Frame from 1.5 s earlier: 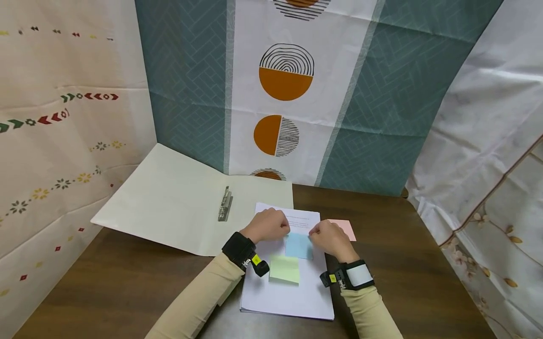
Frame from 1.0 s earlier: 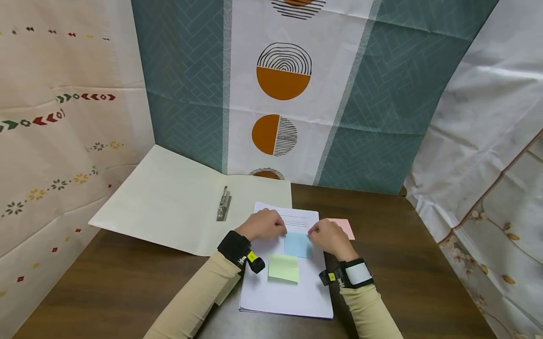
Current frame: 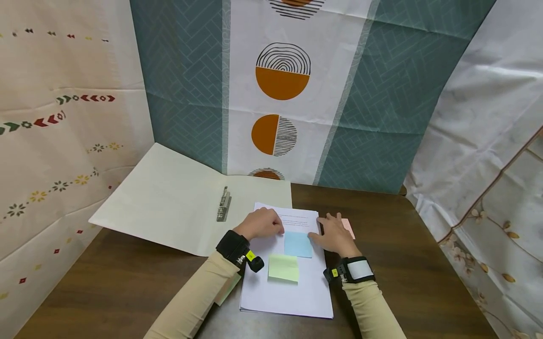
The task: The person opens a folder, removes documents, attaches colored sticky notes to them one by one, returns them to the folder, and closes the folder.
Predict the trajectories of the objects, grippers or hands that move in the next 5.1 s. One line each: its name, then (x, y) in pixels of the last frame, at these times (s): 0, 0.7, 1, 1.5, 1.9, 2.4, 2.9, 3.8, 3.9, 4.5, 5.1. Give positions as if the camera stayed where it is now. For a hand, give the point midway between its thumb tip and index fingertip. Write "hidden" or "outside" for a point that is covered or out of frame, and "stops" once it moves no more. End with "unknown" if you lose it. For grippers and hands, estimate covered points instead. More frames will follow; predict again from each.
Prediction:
white sheet with blue and green sticky notes: (287, 259) (287, 259) (287, 257) (302, 254) (327, 260) (358, 273) stops
right hand: (311, 227) (306, 232) (308, 232) (325, 230) (352, 238) (380, 255) (382, 258) (364, 229) (354, 223) (331, 221) (336, 221)

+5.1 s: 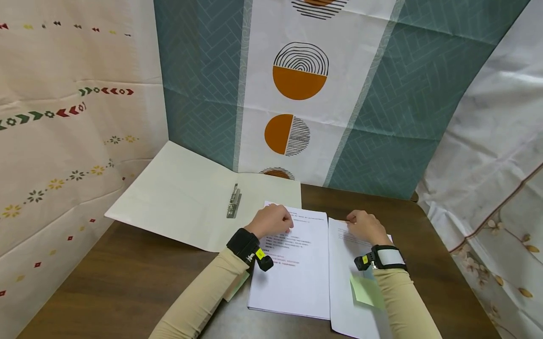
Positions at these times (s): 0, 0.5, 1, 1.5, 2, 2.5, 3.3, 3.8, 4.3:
right hand: (346, 224) (350, 220) (349, 216) (340, 223) (341, 220) (345, 219) (341, 218) (341, 217) (344, 204)

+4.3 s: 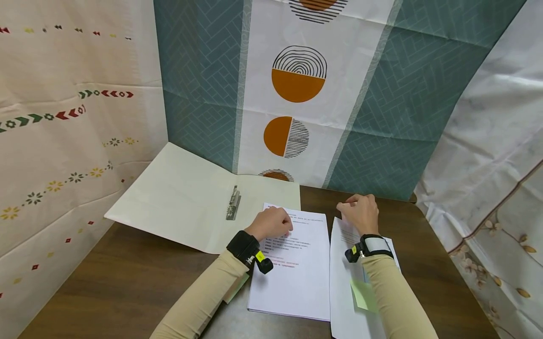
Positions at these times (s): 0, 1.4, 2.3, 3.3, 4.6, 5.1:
pink sticky note pad: (344, 214) (339, 208) (327, 208) (305, 207) (299, 205) (297, 206)
left hand: (289, 230) (290, 227) (297, 221) (298, 209) (288, 207) (288, 210)
right hand: (343, 206) (336, 194) (326, 195) (311, 196) (305, 203) (301, 205)

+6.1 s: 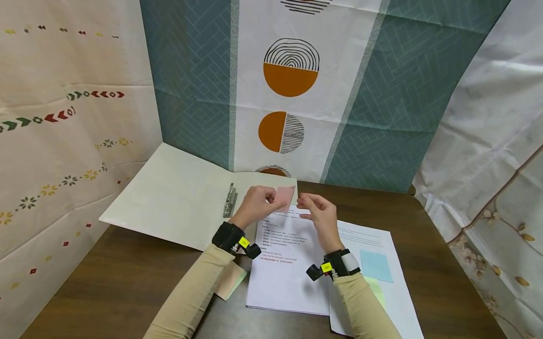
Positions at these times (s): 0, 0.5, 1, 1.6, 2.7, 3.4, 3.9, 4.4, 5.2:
pink sticky note pad: (283, 199) (288, 204) (287, 205) (286, 203) (284, 201) (282, 198) (275, 191) (271, 203) (247, 231)
single pink sticky note: hidden hidden hidden (300, 208) (304, 206) (308, 205) (312, 204) stops
left hand: (278, 205) (286, 214) (286, 219) (284, 212) (277, 206) (273, 203) (264, 197) (261, 208) (234, 235)
right hand: (299, 196) (290, 201) (287, 205) (297, 203) (302, 204) (305, 205) (315, 203) stops

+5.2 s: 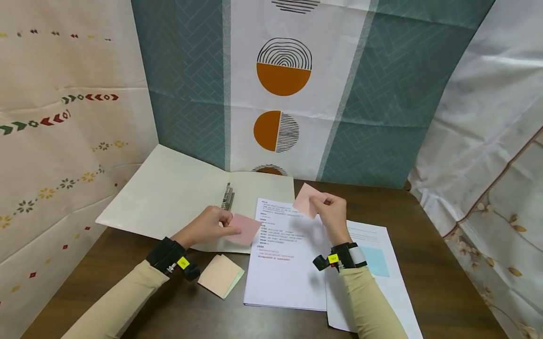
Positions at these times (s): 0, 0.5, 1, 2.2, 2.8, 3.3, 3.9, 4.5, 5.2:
pink sticky note pad: (243, 230) (231, 241) (221, 270) (228, 278) stops
single pink sticky note: (308, 201) (307, 200) (306, 202) (306, 197) (301, 193) (299, 196) (289, 199) (288, 199) (280, 196)
left hand: (230, 233) (219, 242) (213, 267) (245, 233) (266, 214) (272, 202) (276, 198) (275, 195) (263, 189)
right hand: (309, 200) (309, 201) (308, 201) (308, 196) (302, 194) (299, 197) (290, 201) (287, 202) (303, 188)

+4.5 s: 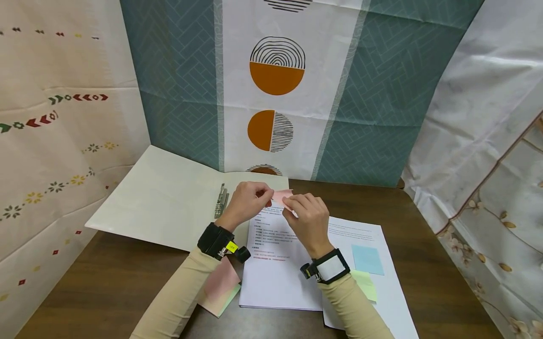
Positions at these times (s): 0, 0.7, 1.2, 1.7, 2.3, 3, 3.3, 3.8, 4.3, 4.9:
single pink sticky note: (283, 199) (275, 197) (283, 211) (288, 215) (287, 234) (287, 251) (286, 257) (287, 251) stops
left hand: (270, 195) (257, 189) (269, 199) (273, 205) (273, 230) (271, 245) stops
right hand: (281, 202) (297, 188) (291, 200) (298, 206) (296, 231) (294, 246) (295, 246) (291, 239) (285, 244) (288, 241)

